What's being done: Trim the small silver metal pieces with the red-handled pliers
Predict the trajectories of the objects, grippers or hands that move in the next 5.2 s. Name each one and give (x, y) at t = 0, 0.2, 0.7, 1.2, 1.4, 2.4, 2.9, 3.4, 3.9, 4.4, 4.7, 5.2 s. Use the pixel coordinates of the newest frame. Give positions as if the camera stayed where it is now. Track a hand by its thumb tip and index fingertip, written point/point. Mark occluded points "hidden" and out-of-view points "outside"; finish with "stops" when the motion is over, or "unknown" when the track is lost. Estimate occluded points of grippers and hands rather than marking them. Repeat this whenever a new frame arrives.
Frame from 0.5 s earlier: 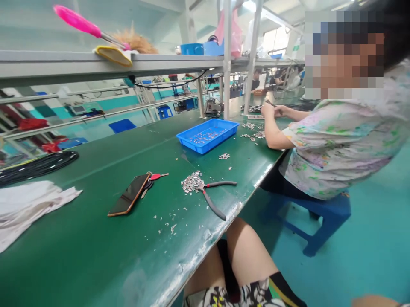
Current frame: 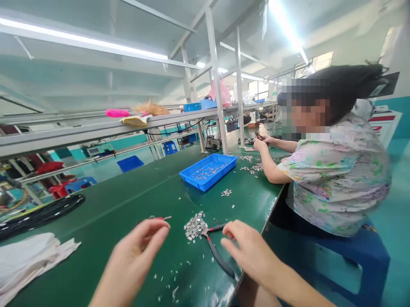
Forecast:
red-handled pliers: (214, 239) (214, 239) (215, 222) (229, 196) (228, 199) (190, 220) (191, 220) (191, 219) (189, 223) (188, 226) (190, 224) (193, 226)
small silver metal piece: hidden hidden hidden hidden hidden (173, 242) (181, 242) (184, 240) (182, 243) (184, 248) (185, 247) (180, 245)
left hand: (171, 234)/(169, 235) (181, 240)/(183, 242) (190, 238)/(192, 241) (188, 243)/(191, 245) (189, 240)/(193, 241) (174, 236)/(176, 237) (181, 241)/(181, 244) (183, 246)/(185, 247) (185, 244)/(183, 245) (187, 244)/(187, 245) (189, 244)/(191, 252) (182, 243)/(184, 257)
right hand: (227, 239)/(226, 240) (220, 253)/(219, 251) (225, 233)/(220, 230) (236, 201)/(230, 196) (230, 204)/(225, 201) (183, 234)/(183, 233) (184, 234)/(185, 234) (184, 233)/(186, 233) (185, 239)/(185, 237) (187, 241)/(185, 237) (188, 238)/(186, 236) (194, 236)/(193, 234)

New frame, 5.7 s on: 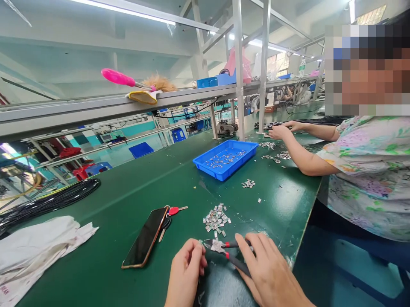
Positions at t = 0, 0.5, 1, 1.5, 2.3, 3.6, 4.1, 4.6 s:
right hand: (242, 260)/(237, 237) (239, 255)/(234, 235) (239, 255)/(234, 238) (242, 256)/(234, 236) (243, 263)/(234, 238) (238, 262)/(231, 241) (235, 263)/(232, 257) (240, 263)/(231, 238)

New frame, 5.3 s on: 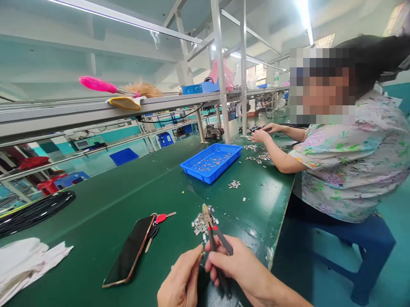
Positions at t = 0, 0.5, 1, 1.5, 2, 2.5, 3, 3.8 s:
red-handled pliers: (213, 230) (214, 235) (231, 245) (238, 255) (239, 259) (241, 260) (242, 263) (235, 258)
small silver metal piece: (203, 248) (206, 251) (210, 254) (212, 253) (214, 258) (215, 260) (215, 261) (212, 257)
left hand: (198, 265)/(204, 251) (209, 267)/(214, 253) (215, 257)/(213, 262) (215, 257)/(214, 259) (217, 261)/(216, 263) (217, 264)/(217, 265) (217, 266)/(219, 267) (215, 260)/(214, 261)
right hand: (209, 256)/(206, 251) (217, 252)/(213, 253) (236, 255)/(234, 255) (247, 267)/(245, 262) (249, 268)/(248, 263) (251, 270)/(251, 264) (256, 269)/(252, 261) (247, 254)/(245, 255)

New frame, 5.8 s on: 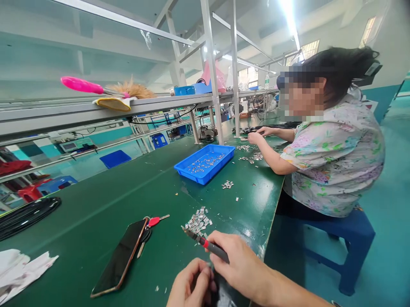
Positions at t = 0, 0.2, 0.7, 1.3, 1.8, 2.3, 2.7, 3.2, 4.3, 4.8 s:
red-handled pliers: (206, 244) (220, 238) (219, 255) (216, 255) (216, 257) (216, 256) (216, 257) (217, 257) stops
left hand: (213, 264)/(212, 284) (195, 251)/(197, 269) (193, 254)/(196, 272) (193, 254)/(194, 271) (191, 257)/(194, 272) (192, 254)/(195, 270) (193, 253)/(195, 271) (193, 253)/(196, 268) (195, 256)/(194, 274) (196, 256)/(195, 274)
right hand: (217, 255)/(211, 255) (226, 249)/(222, 243) (231, 260)/(224, 245) (226, 256)/(222, 241) (228, 257)/(222, 241) (229, 257)/(222, 244) (228, 264)/(223, 251) (222, 265)/(236, 275) (230, 262)/(226, 253) (229, 254)/(222, 234)

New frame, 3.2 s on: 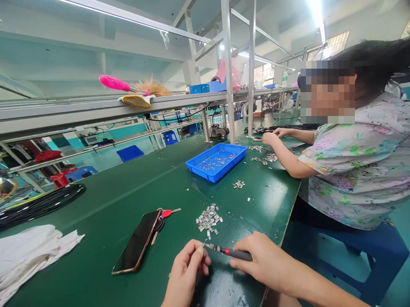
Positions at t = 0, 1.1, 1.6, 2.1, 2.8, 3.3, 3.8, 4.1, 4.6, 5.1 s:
red-handled pliers: (228, 252) (229, 252) (228, 249) (229, 252) (229, 251) (227, 250) (232, 243) (230, 248) (227, 251) (226, 250)
right hand: (234, 260)/(247, 272) (240, 259)/(237, 250) (240, 251)/(233, 231) (241, 252)/(235, 234) (240, 251)/(235, 237) (237, 249)/(233, 230) (242, 248)/(240, 241) (243, 257)/(235, 234) (237, 251)/(234, 232) (235, 249)/(232, 232)

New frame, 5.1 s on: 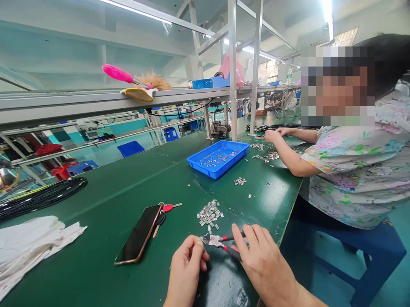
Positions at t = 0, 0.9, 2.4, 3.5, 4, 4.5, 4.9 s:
red-handled pliers: (227, 244) (229, 244) (235, 245) (239, 252) (238, 255) (234, 240) (229, 242)
small silver metal piece: (201, 239) (203, 238) (207, 247) (212, 255) (212, 246) (202, 236) (200, 236)
left hand: (204, 239)/(205, 255) (206, 238)/(207, 254) (208, 250)/(207, 266) (212, 260)/(208, 274) (214, 248)/(212, 266) (204, 235)/(207, 252) (202, 235)/(204, 251)
right hand: (236, 243)/(233, 227) (236, 250)/(241, 257) (245, 248)/(235, 232) (247, 248)/(241, 236) (246, 269)/(262, 282) (239, 249)/(244, 253) (236, 251)/(234, 241)

